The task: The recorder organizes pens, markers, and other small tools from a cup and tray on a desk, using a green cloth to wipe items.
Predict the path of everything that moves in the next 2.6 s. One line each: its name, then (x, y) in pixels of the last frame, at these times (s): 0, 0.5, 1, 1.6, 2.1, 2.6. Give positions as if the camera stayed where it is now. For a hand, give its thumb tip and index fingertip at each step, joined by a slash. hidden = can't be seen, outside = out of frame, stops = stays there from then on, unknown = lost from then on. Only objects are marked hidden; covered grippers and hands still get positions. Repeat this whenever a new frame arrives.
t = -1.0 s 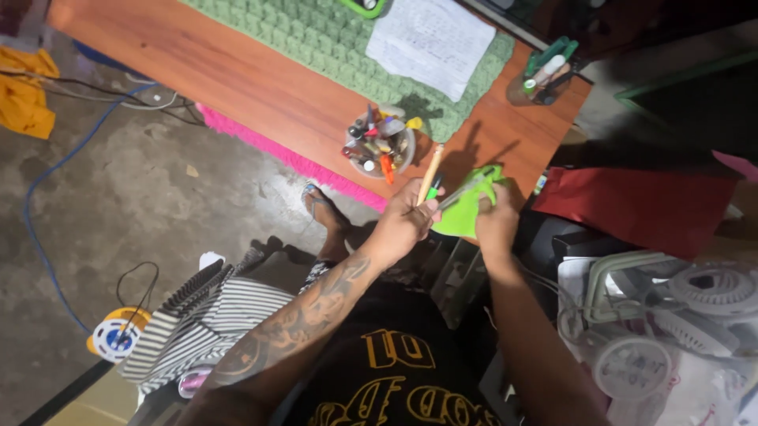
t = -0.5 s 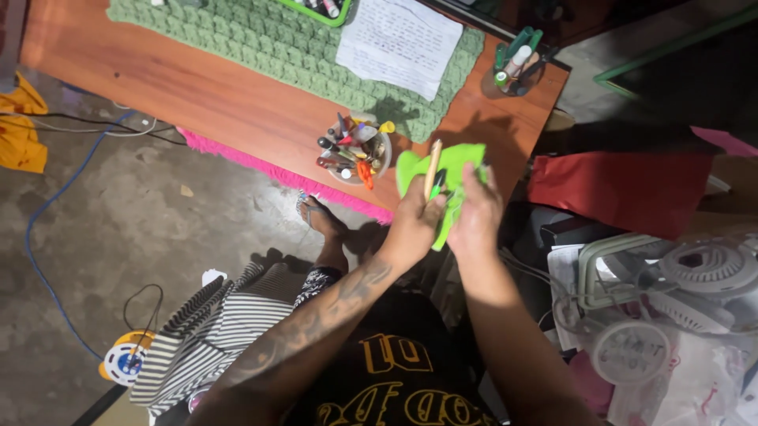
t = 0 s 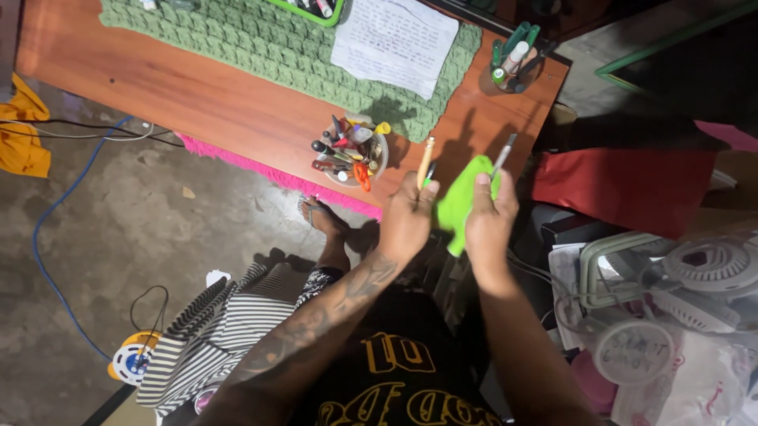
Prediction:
lime green cloth: (463, 201) (450, 223) (461, 205) (437, 229) (445, 206) (443, 201)
beige pen: (424, 167) (452, 169) (439, 162) (433, 184) (418, 165) (431, 152)
green pen with black cap: (426, 186) (434, 184) (441, 182) (452, 176) (430, 157) (440, 148)
slim gray pen: (500, 162) hidden hidden (460, 184) (445, 160) hidden
left hand: (437, 184)/(432, 189) (454, 180)/(457, 177) (446, 181)/(453, 188) (433, 206)/(428, 209) (425, 177)/(429, 186) (433, 170)/(421, 179)
right hand: (481, 175)/(478, 172) (452, 209)/(461, 189) (470, 175)/(471, 163) (433, 188)/(434, 182) (444, 163)/(450, 167) (439, 169)/(448, 150)

